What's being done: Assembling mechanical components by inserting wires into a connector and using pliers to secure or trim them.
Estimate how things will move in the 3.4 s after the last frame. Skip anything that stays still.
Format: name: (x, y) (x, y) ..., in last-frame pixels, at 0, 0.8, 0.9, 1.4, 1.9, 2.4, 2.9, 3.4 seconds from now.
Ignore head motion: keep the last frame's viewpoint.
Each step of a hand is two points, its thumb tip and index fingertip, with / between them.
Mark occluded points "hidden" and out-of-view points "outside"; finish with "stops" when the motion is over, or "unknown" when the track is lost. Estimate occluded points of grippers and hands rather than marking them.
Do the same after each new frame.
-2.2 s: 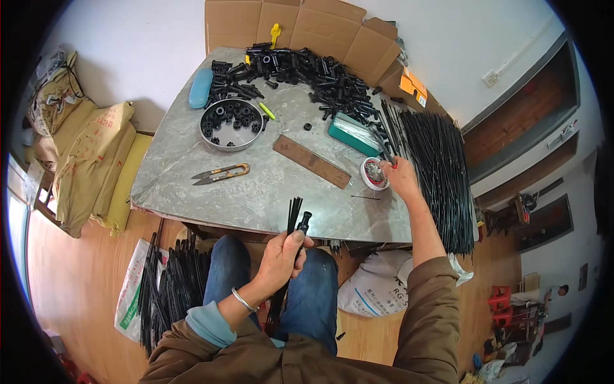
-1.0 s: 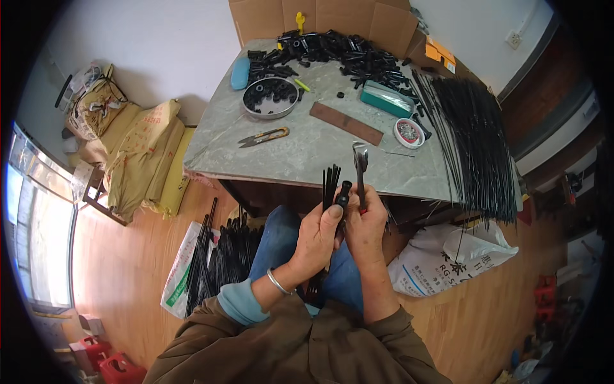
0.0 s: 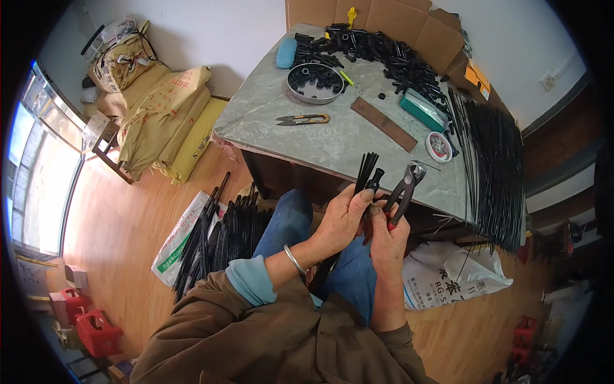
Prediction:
red-handled pincers: (401, 195) (389, 264) (389, 264) (383, 244) (405, 256) (391, 223) (405, 167) (412, 171)
black rib bundle with plastic connector: (350, 219) (351, 224) (351, 223) (346, 223) (351, 224) (351, 211) (313, 167) (279, 182)
left hand: (368, 189)/(379, 197) (375, 191)/(377, 221) (376, 191)/(378, 221) (371, 188)/(374, 217) (375, 190)/(377, 217) (373, 190)/(369, 201) (295, 97)/(305, 117) (200, 107)/(226, 121)
right hand: (376, 205)/(372, 206) (382, 274)/(371, 269) (384, 273)/(371, 268) (380, 261)/(382, 260) (398, 271)/(394, 269) (387, 244)/(396, 238) (392, 178)/(409, 172) (371, 258)/(343, 246)

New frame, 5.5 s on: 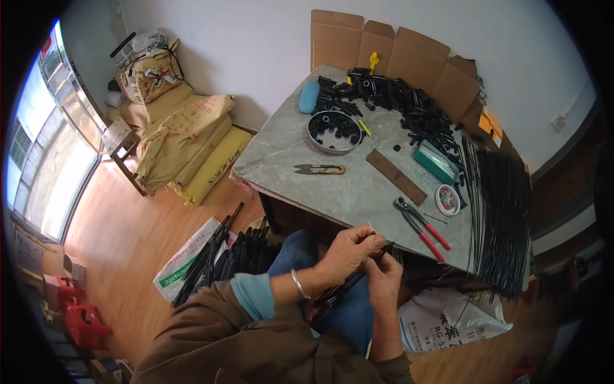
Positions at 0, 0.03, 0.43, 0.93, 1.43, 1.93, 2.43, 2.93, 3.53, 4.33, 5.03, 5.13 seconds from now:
black rib bundle with plastic connector: (350, 278) (351, 273) (354, 260) (354, 262) (346, 275) (346, 274) (346, 274) (351, 276) (356, 280) (352, 284) stops
small black plastic ring cap: hidden hidden hidden (380, 210) (369, 232) (369, 229) (372, 229) (376, 229) (378, 237) (373, 238) (368, 243) (367, 244)
left hand: (378, 229)/(378, 236) (376, 224)/(377, 229) (349, 143)/(354, 138) (380, 199)/(385, 204) (367, 223)/(373, 228) (369, 219)/(371, 225) (374, 219)/(373, 221) (379, 237)/(379, 229) (377, 242)/(382, 231) (371, 235)/(373, 229) (369, 255)/(373, 245) (370, 259)/(372, 248)
right hand: (363, 257)/(362, 253) (365, 256)/(364, 253) (363, 251)/(362, 248) (366, 243)/(361, 244) (358, 253)/(354, 256) (359, 250)/(354, 254) (360, 249)/(355, 252) (363, 248)/(357, 252) (368, 251)/(362, 255) (363, 254)/(363, 262) (363, 261)/(360, 265) (361, 264)/(358, 269)

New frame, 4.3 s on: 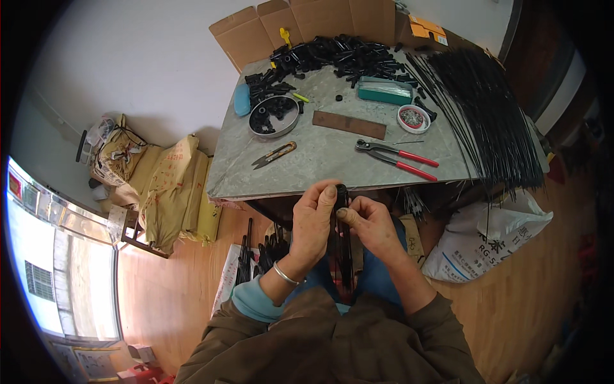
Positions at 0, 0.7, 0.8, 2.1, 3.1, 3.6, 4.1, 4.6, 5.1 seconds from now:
red-handled pincers: (393, 157) (393, 157) (393, 157) (393, 157) (375, 207) (371, 247) (369, 247) (366, 235) (372, 246)
black rib bundle with plastic connector: (343, 245) (340, 244) (339, 245) (325, 242) (321, 242) (326, 240) (321, 245) (316, 252) (319, 252)
small black plastic ring cap: (341, 192) (331, 199) (329, 201) (322, 210) hidden hidden hidden hidden hidden
left hand: (334, 190)/(339, 183) (337, 210)/(338, 199) (339, 213)/(338, 202) (304, 192)/(327, 212) (310, 188)/(338, 206) (313, 191)/(338, 211) (312, 197)/(340, 216) (316, 201)/(344, 220) (321, 199)/(347, 226)
right hand: (340, 212)/(346, 218) (340, 218)/(342, 223) (339, 222)/(342, 228) (345, 198)/(345, 201) (405, 213)/(403, 202) (380, 266)/(378, 258) (376, 273)/(381, 272) (384, 254)/(382, 243) (373, 258)/(373, 266)

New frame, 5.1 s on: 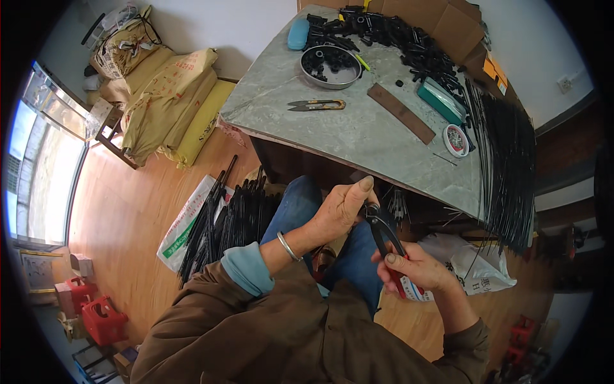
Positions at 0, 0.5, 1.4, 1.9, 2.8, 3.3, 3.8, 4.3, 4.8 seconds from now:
red-handled pincers: (388, 244) (384, 243) (453, 130) (466, 125) (388, 162) (389, 156) (379, 167) (375, 167) (373, 169)
black rib bundle with plastic connector: (338, 230) (338, 231) (341, 218) (342, 228) (333, 219) (349, 209) (341, 218) (334, 219) (333, 219)
left hand: (368, 178)/(374, 214) (369, 179)/(372, 216) (357, 161)/(371, 193) (364, 164)/(382, 193) (345, 164)/(364, 157) (350, 177)/(363, 163) (340, 175)/(359, 163) (330, 166)/(351, 158) (330, 167)/(351, 160)
right hand: (386, 256)/(378, 262) (377, 256)/(376, 271) (454, 138)/(458, 137) (464, 135)/(469, 138) (367, 167)/(360, 173) (369, 157)/(362, 167) (360, 160)/(362, 163) (355, 171)/(347, 175) (353, 173)/(347, 175)

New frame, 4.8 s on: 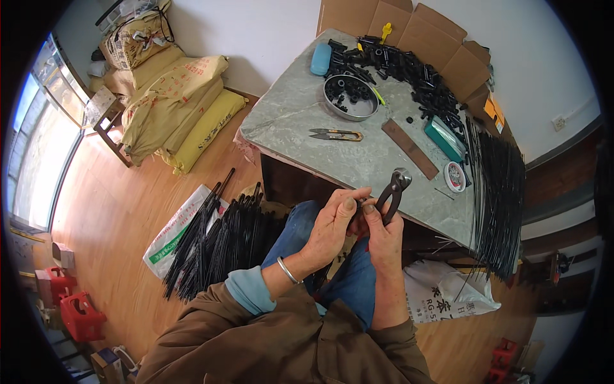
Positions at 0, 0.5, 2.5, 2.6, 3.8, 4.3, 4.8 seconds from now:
red-handled pincers: (389, 203) (370, 231) (465, 196) (474, 236) stops
black rib bundle with plastic connector: (341, 245) (324, 246) (202, 239) (202, 239) hidden hidden hidden
handful of thin black ribs: (476, 184) (476, 184) (476, 184) (476, 184) (504, 183) (528, 190) (475, 213)
small black plastic ring cap: (358, 204) (337, 202) hidden hidden hidden hidden hidden
left hand: (351, 198)/(367, 192) (337, 178)/(358, 208) (191, 147)/(199, 152) (199, 162)/(203, 165) (254, 221)/(251, 221) (407, 210)/(405, 217) (449, 166)/(451, 188)
right hand: (370, 205)/(362, 206) (364, 241)/(359, 224) (441, 202)/(449, 198) (451, 199)/(459, 196) (505, 173)/(503, 178) (531, 169)/(524, 167) (460, 205)/(454, 198)

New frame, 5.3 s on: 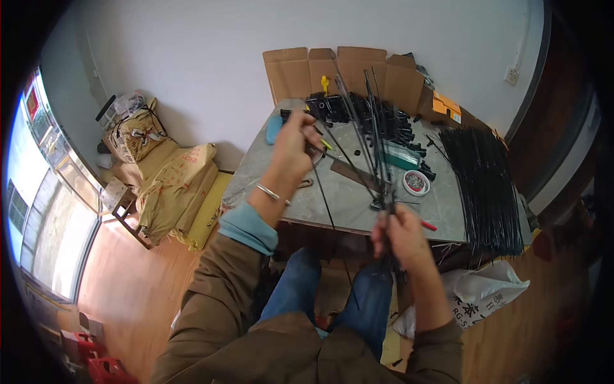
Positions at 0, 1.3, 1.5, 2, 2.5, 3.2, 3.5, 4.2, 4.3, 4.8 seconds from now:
handful of thin black ribs: (382, 197) (368, 152) (349, 155) (344, 141) (350, 138) (357, 163) (325, 149) (357, 183) (360, 179) (367, 176)
left hand: (300, 107)/(306, 122) (323, 113)/(330, 127) (346, 123)/(364, 138) (348, 113)/(357, 124) (359, 124)/(371, 141) (364, 160)/(374, 170) (326, 175)/(344, 177) (359, 216)/(367, 214) (362, 212)/(369, 212) (378, 189)/(383, 186)
right hand: (383, 212)/(382, 222) (353, 152)/(364, 154) (347, 172)/(357, 164) (354, 246)/(347, 246) (403, 219)/(407, 212) (370, 143)/(346, 154) (327, 206)/(324, 197) (462, 184)/(466, 185) (467, 189)/(473, 190) (461, 159)/(460, 159)

